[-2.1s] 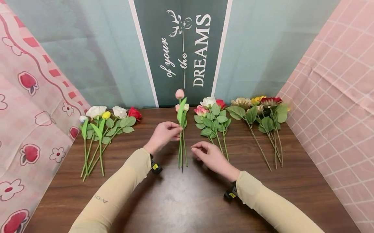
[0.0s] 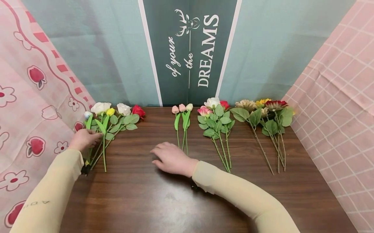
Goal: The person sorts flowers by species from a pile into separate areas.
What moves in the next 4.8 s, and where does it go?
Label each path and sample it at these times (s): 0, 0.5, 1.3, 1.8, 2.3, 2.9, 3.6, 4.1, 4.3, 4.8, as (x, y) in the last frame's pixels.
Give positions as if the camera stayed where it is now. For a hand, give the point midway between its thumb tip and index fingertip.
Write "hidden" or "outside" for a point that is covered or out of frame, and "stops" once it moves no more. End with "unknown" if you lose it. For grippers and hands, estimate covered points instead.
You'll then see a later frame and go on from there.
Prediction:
yellow tulip: (104, 134) (105, 134) (112, 124) (166, 126) (195, 120) (195, 124) (177, 130) stops
left hand: (102, 138) (106, 141) (115, 129) (170, 128) (200, 126) (198, 132) (180, 138) (167, 134) (145, 129) (95, 134)
right hand: (154, 158) (138, 164) (162, 155) (184, 151) (196, 156) (195, 157) (199, 149) (194, 149) (188, 147) (157, 154)

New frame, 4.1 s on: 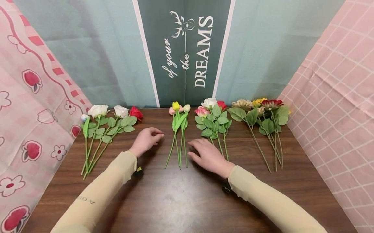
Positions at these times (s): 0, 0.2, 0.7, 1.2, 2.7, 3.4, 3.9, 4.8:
blue and white tulip: (86, 140) (86, 140) (86, 140) (87, 139) (184, 120) (187, 122) (168, 131) (170, 131)
left hand: (165, 135) (143, 131) (92, 137) (87, 145) (188, 125) (191, 130) (171, 133) (166, 136)
right hand: (192, 150) (185, 147) (154, 155) (144, 163) (189, 156) (191, 161) (194, 156) (192, 153)

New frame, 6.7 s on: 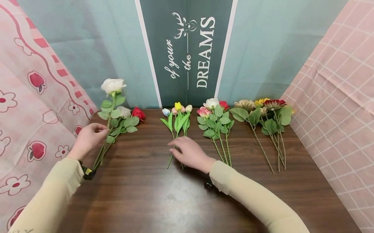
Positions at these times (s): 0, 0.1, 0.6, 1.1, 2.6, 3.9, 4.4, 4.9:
large white rose: (109, 120) (123, 120) (188, 128) (203, 129) (223, 132) (225, 129) stops
left hand: (109, 131) (122, 131) (187, 139) (203, 145) (220, 168) (124, 135) (100, 152) (98, 153)
right hand: (171, 148) (178, 144) (195, 132) (203, 133) (227, 133) (189, 139) (141, 155) (144, 157)

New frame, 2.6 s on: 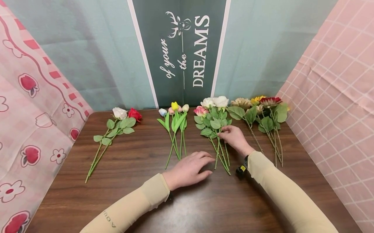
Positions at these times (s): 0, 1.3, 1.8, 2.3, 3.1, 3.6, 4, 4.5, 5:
white rose: (107, 134) (107, 134) (107, 134) (103, 134) (116, 123) (183, 125) (197, 127) (208, 129) (215, 133)
left hand: (218, 167) (120, 137) (96, 154) (94, 156) (120, 136) (181, 143) (196, 147) (208, 149) (216, 150)
right hand: (224, 132) (186, 139) (138, 156) (141, 159) (173, 138) (185, 131) (198, 130) (210, 128) (231, 125)

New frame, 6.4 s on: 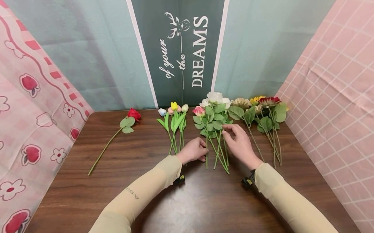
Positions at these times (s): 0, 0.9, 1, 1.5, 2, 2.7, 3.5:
red rose: (114, 136) (114, 136) (114, 136) (114, 136) (107, 135) (132, 129) (193, 126)
left hand: (211, 151) (135, 138) (121, 142) (97, 157) (95, 162) (131, 153) (189, 151)
right hand: (228, 129) (196, 136) (184, 140) (134, 158) (137, 160) (159, 143) (194, 132)

